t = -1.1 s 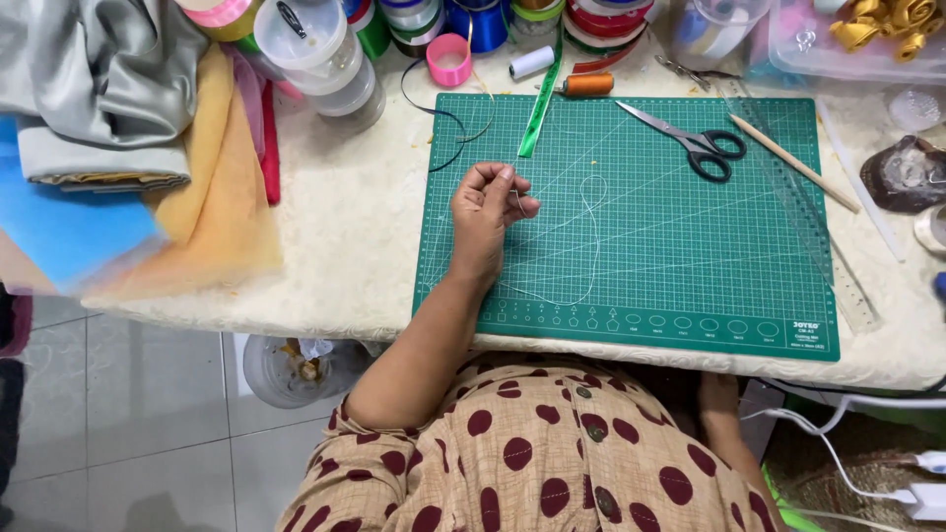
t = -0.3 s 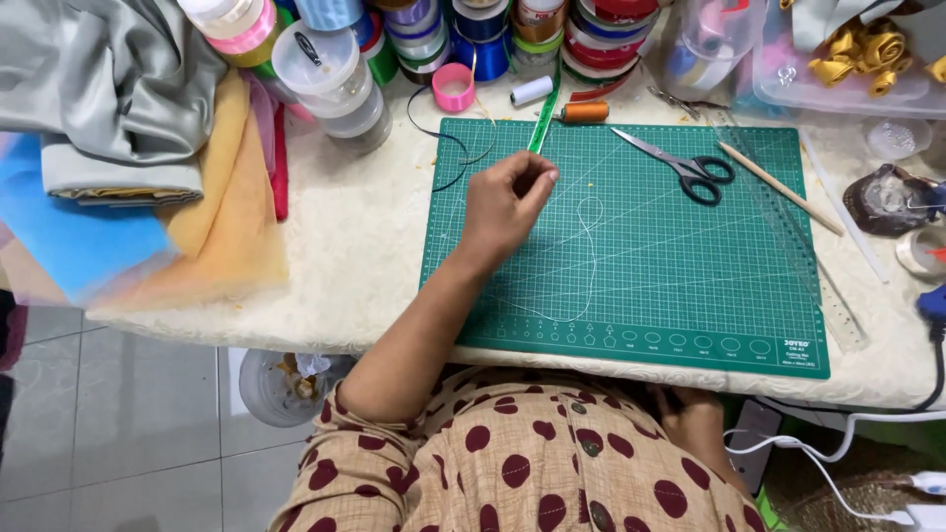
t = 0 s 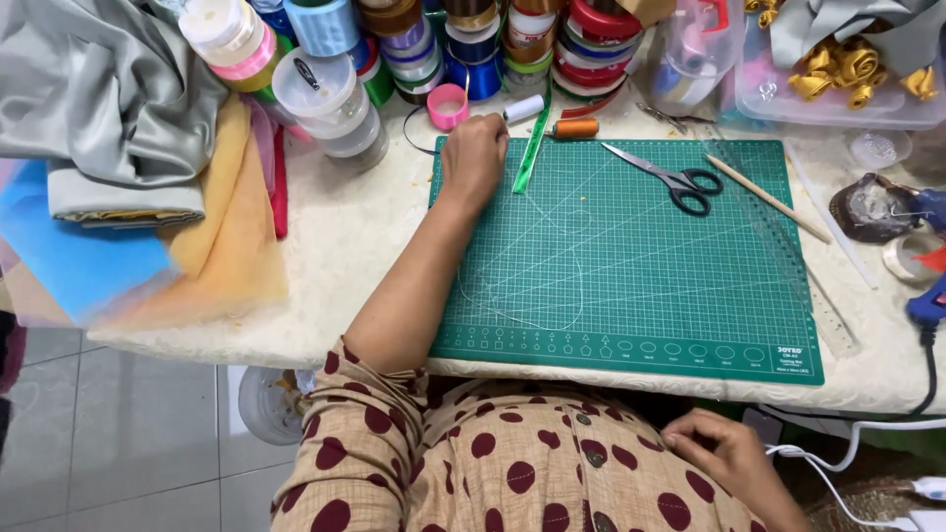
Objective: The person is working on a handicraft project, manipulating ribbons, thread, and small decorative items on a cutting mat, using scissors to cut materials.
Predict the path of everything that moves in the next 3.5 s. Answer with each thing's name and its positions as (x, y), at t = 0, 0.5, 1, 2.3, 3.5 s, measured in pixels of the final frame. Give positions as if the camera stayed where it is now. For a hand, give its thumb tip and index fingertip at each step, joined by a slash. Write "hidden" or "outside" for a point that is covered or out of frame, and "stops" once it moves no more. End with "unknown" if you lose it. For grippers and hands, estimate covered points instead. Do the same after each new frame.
white sewing thread with needle: (506, 148) (528, 164) (590, 190) (561, 193) (488, 157)
left hand: (500, 136)/(499, 141) (532, 129)/(535, 116) (583, 173)/(587, 184) (528, 186)/(528, 195) (481, 120)/(482, 107)
right hand: (667, 438)/(665, 438) (622, 258)/(617, 257) (607, 191)/(607, 189) (730, 132)/(726, 138) (607, 184)/(612, 166)

